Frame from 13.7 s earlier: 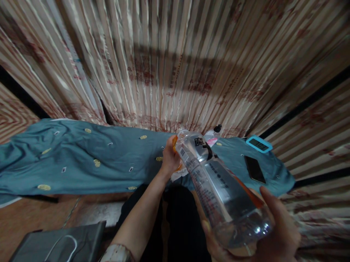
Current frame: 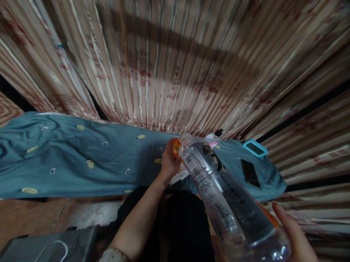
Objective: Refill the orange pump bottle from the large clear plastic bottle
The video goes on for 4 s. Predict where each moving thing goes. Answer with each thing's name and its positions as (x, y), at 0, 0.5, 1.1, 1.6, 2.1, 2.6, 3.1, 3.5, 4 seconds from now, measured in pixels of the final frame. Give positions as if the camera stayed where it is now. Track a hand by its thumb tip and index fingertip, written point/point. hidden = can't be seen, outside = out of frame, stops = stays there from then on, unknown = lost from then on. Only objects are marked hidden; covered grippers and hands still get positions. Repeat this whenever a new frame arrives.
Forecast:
large clear plastic bottle: (232, 204) (232, 204) (232, 204) (235, 206) (239, 210) (240, 211) (237, 207) (241, 212) (238, 210)
left hand: (183, 150)/(179, 141) (183, 150)/(179, 141) (183, 150)/(179, 141) (183, 151)/(179, 141) (186, 153)/(182, 143) stops

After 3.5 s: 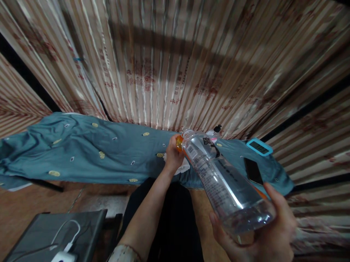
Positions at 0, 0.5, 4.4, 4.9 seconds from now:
right hand: (211, 207)/(272, 184) (216, 208)/(264, 183) unknown

